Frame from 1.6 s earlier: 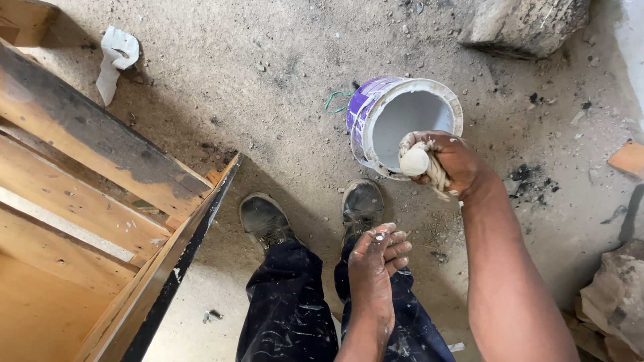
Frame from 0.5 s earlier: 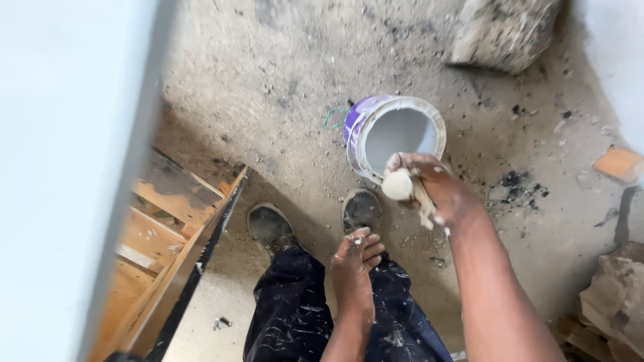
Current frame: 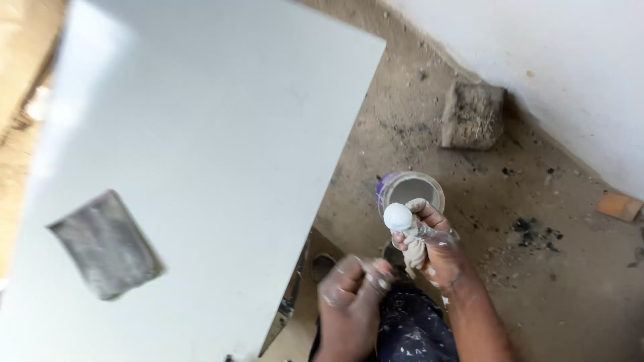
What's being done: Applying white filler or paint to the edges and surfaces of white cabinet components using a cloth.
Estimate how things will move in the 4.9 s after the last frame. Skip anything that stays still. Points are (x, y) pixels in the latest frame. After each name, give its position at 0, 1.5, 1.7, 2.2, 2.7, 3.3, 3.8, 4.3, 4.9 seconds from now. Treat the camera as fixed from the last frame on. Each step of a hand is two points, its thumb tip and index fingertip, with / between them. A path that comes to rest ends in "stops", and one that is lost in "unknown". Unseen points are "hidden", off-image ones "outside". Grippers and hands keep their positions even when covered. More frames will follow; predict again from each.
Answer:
paint-soaked cloth pad: (404, 229) (376, 109) (407, 26) (340, 215) (404, 36) (357, 150) (293, 304) (306, 268) (319, 246)
left hand: (387, 266)/(383, 284) (217, 129)/(154, 124) (212, 130)/(148, 125) (212, 128)/(148, 123) (219, 132)/(156, 123) (236, 144)/(167, 121) (231, 148)/(165, 125) (230, 144)/(168, 122) (232, 144)/(171, 124)
right hand: (407, 227)/(410, 211) (388, 117)/(392, 114) (418, 34)/(420, 23) (343, 215)/(347, 214) (426, 40)/(421, 38) (363, 153)/(363, 151) (291, 305)/(293, 297) (312, 273)/(306, 266) (331, 250)/(322, 244)

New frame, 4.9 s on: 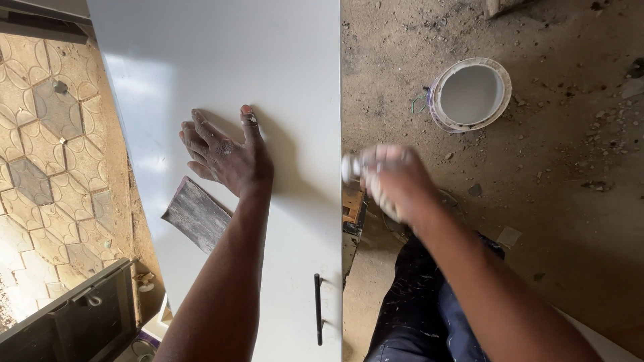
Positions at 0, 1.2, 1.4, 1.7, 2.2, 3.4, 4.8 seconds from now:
paint-soaked cloth pad: (356, 169) (436, 202) (464, 173) (440, 151) (440, 148) (436, 249) (449, 210)
purple and white paint bucket: (469, 95) (469, 95) (469, 95) (469, 95) (467, 101) (426, 251) (444, 227)
left hand: (247, 108)/(197, 113) (316, 203)/(293, 189) (420, 235)/(418, 221) (432, 196)/(432, 190) (432, 211)/(434, 207) (411, 335)/(416, 324) (430, 290)/(439, 284)
right hand: (367, 168)/(359, 166) (432, 204)/(430, 189) (462, 169)/(458, 164) (439, 159)/(442, 154) (446, 153)/(444, 141) (439, 253)/(435, 246) (448, 208)/(451, 207)

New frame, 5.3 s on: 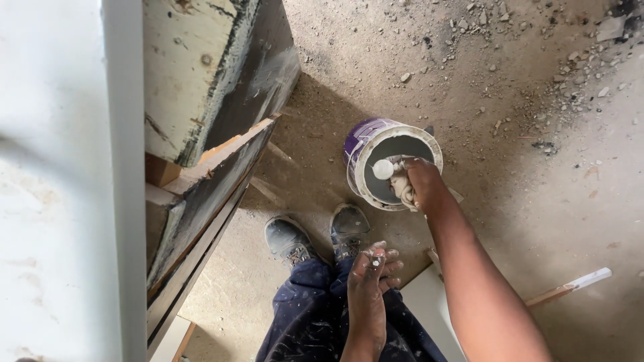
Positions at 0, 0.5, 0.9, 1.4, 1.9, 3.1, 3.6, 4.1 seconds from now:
paint-soaked cloth pad: (392, 176) (389, 152) (392, 171) (382, 191) (397, 202) (144, 117) outside hidden
left hand: (377, 252)/(388, 245) (377, 254)/(387, 247) (376, 255)/(387, 249) (378, 254)/(387, 249) (369, 270)/(374, 261) unknown
right hand: (403, 164)/(393, 169) (386, 153)/(390, 151) (403, 161)/(390, 159) (383, 173)/(374, 179) (386, 187)/(377, 187) (138, 95)/(129, 90) outside unknown

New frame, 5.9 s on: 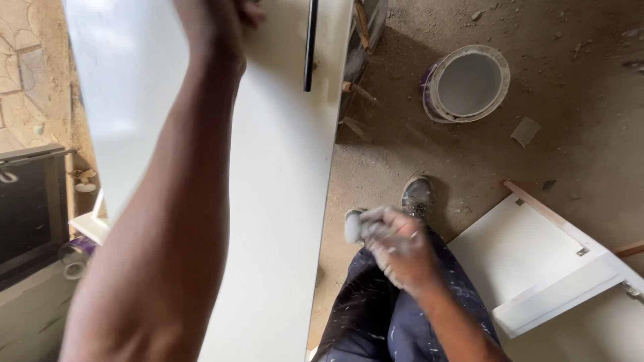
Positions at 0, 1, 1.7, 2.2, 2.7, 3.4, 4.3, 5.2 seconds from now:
paint-soaked cloth pad: (359, 228) (434, 128) (428, 214) (413, 247) (429, 201) (433, 198) (417, 218) (422, 225)
purple and white paint bucket: (466, 84) (467, 85) (412, 204) (422, 215) (428, 206) stops
right hand: (368, 227)/(362, 227) (433, 132)/(438, 130) (431, 213)/(438, 210) (415, 248)/(415, 243) (430, 202)/(431, 197) (432, 201)/(432, 198) (419, 216)/(418, 210) (423, 221)/(417, 223)

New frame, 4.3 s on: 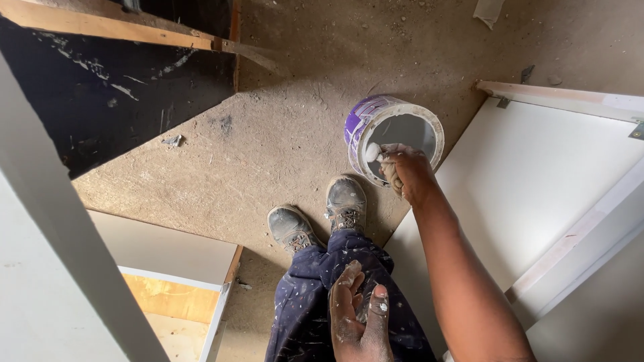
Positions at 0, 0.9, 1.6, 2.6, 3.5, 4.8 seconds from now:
paint-soaked cloth pad: (382, 161) (393, 169) (382, 160) (139, 298) outside outside
left hand: (381, 288)/(358, 265) (387, 299)/(365, 268) (391, 302)/(375, 275) unknown
right hand: (385, 157)/(381, 150) (392, 163)/(386, 168) (388, 156)/(384, 166) (160, 307)/(142, 277) outside outside

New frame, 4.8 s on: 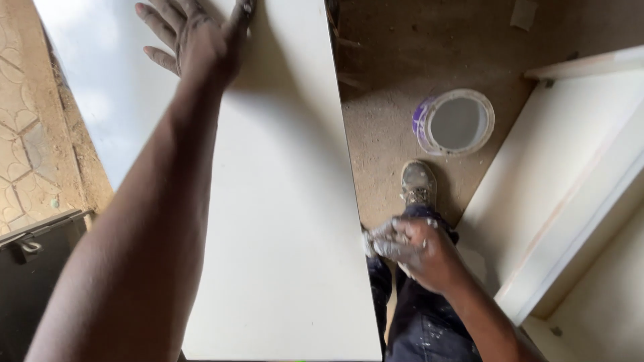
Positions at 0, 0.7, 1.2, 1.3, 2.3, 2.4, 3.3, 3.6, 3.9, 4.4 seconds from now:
paint-soaked cloth pad: (370, 242) (377, 250) (379, 260) (378, 261) outside outside (434, 314) (454, 268) (439, 195) (416, 161)
left hand: outside (348, 212)/(275, 166) (350, 251)/(313, 182) (353, 254)/(317, 188) (363, 251)/(311, 191) (360, 248)/(311, 191) (359, 279)/(360, 271) (415, 317)/(419, 289) (437, 277)/(417, 243) (446, 263)/(425, 241)
right hand: (376, 242)/(377, 249) (380, 254)/(373, 246) (382, 265)/(375, 258) (381, 264)/(375, 260) outside outside (432, 293)/(422, 289) (458, 264)/(445, 247) (435, 188)/(431, 180) (418, 164)/(423, 161)

